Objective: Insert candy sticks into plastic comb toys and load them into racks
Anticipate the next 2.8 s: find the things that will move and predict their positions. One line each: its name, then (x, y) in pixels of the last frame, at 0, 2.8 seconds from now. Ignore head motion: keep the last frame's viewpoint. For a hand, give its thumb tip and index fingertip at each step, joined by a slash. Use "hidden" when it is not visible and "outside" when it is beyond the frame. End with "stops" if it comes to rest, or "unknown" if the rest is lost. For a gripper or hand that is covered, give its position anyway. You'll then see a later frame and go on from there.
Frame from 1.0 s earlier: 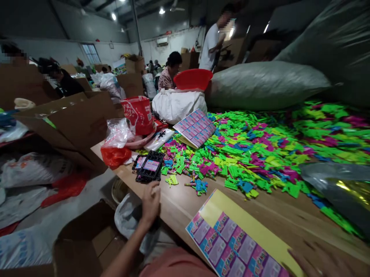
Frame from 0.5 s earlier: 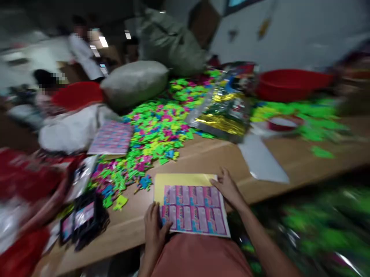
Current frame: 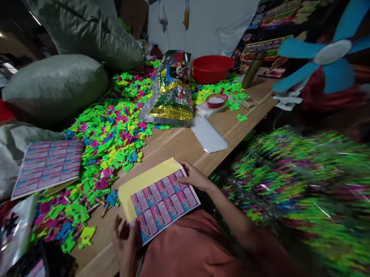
left hand: (133, 219)/(117, 215) (75, 256)/(78, 253)
right hand: (175, 182)/(175, 167) (118, 192)/(119, 190)

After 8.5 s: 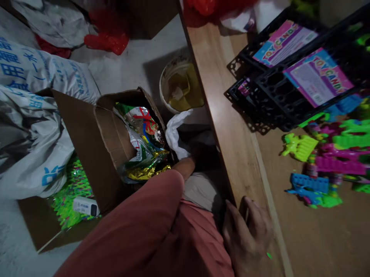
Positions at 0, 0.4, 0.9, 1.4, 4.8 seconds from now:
small open cardboard box: (130, 138) (130, 138) (130, 138) (130, 138) (128, 156)

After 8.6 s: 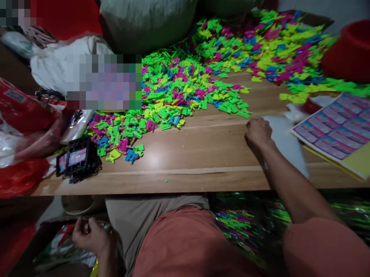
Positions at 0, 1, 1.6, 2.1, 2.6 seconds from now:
yellow plastic comb toy: hidden (185, 121) (172, 128) hidden hidden
right hand: (246, 125)/(244, 126) (187, 121)/(184, 121) (176, 131)/(173, 130) (104, 190)/(105, 194) (84, 194)/(78, 201)

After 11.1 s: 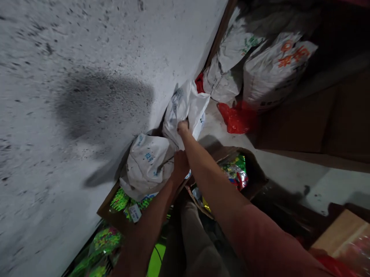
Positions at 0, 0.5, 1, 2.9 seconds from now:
left hand: (192, 158)/(190, 158) (174, 140)/(164, 129) (164, 143)/(158, 134) outside

